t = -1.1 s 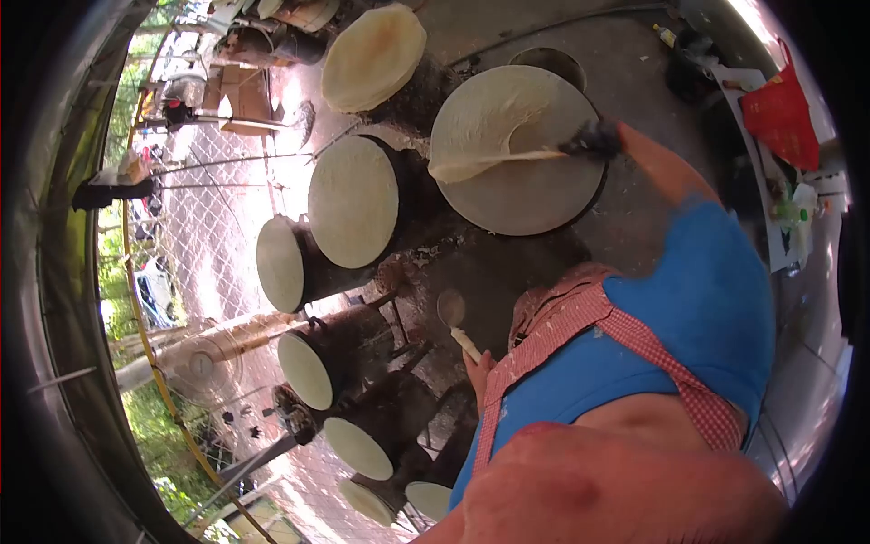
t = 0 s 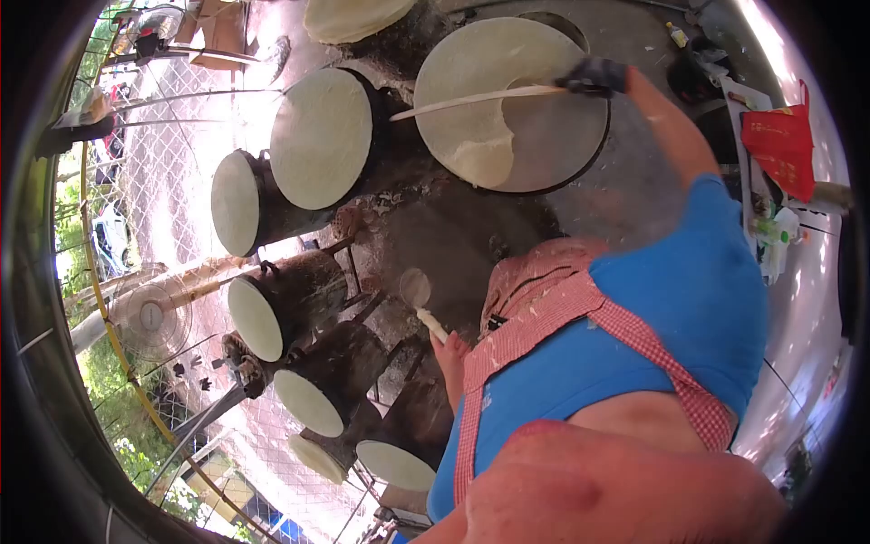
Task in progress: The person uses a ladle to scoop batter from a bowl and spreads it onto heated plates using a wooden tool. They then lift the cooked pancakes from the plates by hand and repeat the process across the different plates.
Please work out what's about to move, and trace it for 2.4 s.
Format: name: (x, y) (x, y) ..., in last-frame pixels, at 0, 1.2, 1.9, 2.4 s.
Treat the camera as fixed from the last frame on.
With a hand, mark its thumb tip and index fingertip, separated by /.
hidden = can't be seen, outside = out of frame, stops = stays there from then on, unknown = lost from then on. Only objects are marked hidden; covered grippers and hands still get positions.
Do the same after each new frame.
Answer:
long wooden batter spreader: (484, 97) (550, 215) (552, 181) (588, 79)
metal ladle with wooden handle: (423, 311) (384, 365) (423, 316) (448, 299)
left hand: (454, 332)/(434, 324) (404, 402)/(402, 378) (435, 352)/(439, 338) (458, 336)/(449, 348)
right hand: (571, 90)/(570, 92) (564, 259)/(564, 246) (576, 197)/(579, 187) (612, 131)/(615, 129)

